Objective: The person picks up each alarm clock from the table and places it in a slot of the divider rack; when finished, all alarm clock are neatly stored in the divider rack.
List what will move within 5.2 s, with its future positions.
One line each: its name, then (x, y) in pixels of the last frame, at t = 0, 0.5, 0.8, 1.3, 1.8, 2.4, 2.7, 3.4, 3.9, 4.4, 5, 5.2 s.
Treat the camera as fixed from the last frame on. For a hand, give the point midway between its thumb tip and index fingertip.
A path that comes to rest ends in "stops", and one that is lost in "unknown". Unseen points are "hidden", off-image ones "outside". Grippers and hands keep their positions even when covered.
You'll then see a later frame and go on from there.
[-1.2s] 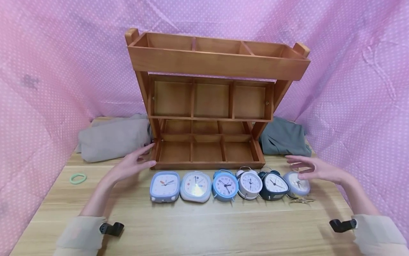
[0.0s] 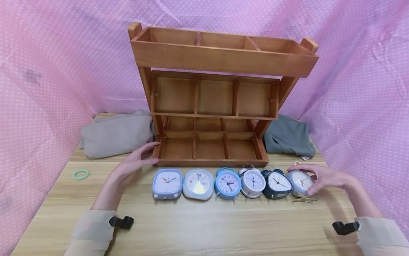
lavender round alarm clock with metal stand: (300, 183) (300, 182) (300, 182) (307, 162) (271, 127) (221, 104) (204, 96) (177, 90) (173, 92) stops
right hand: (299, 183) (299, 183) (300, 183) (306, 163) (268, 128) (215, 102) (197, 94) (172, 87) (167, 89) stops

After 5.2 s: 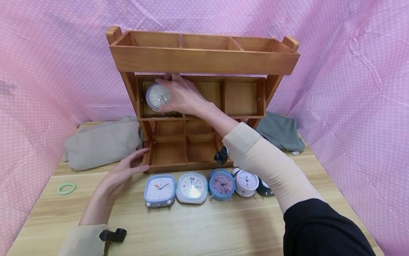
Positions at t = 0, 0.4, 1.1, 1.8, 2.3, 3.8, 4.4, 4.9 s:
dark teal triangular twin-bell alarm clock: (264, 188) (264, 188) (264, 188) (264, 188) (264, 188) (269, 176) (269, 176) (280, 169)
right hand: (154, 95) (153, 95) (153, 96) (228, 140) (261, 169) (268, 181) (268, 181) (279, 175)

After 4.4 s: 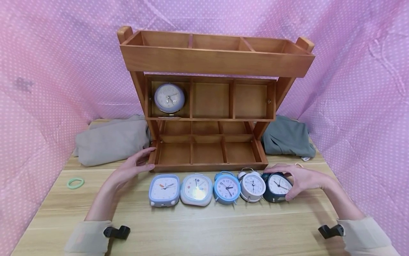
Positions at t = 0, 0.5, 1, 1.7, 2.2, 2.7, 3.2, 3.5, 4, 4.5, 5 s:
dark teal triangular twin-bell alarm clock: (277, 186) (290, 181) (280, 146) (220, 102) (211, 97) stops
right hand: (276, 187) (287, 181) (276, 146) (216, 100) (207, 93) (206, 94) (206, 94) (206, 96) (206, 97) (208, 98) (213, 93)

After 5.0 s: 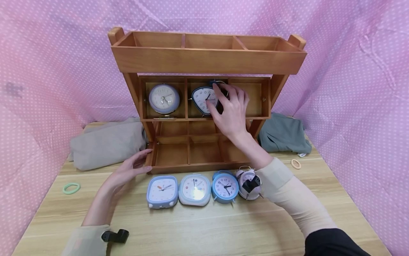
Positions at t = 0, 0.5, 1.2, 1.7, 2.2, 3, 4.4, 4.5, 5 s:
right hand: (207, 93) (208, 95) (209, 96) (220, 95) (249, 123) (248, 180) (246, 188) (246, 188) (248, 185)

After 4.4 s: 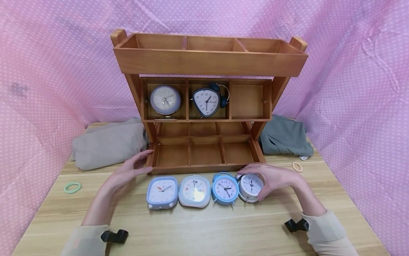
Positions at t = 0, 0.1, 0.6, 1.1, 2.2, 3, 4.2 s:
white round twin-bell alarm clock: (251, 187) (251, 187) (252, 185) (256, 169) (253, 101) (249, 101) (248, 102)
right hand: (246, 190) (246, 190) (249, 187) (253, 169) (251, 97) (246, 97) (245, 98)

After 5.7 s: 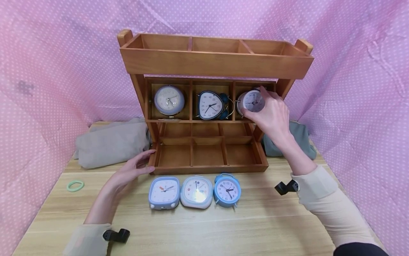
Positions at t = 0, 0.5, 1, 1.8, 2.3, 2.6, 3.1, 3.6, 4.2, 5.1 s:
right hand: (250, 96) (251, 98) (249, 98) (243, 100) (210, 106) (205, 106) stops

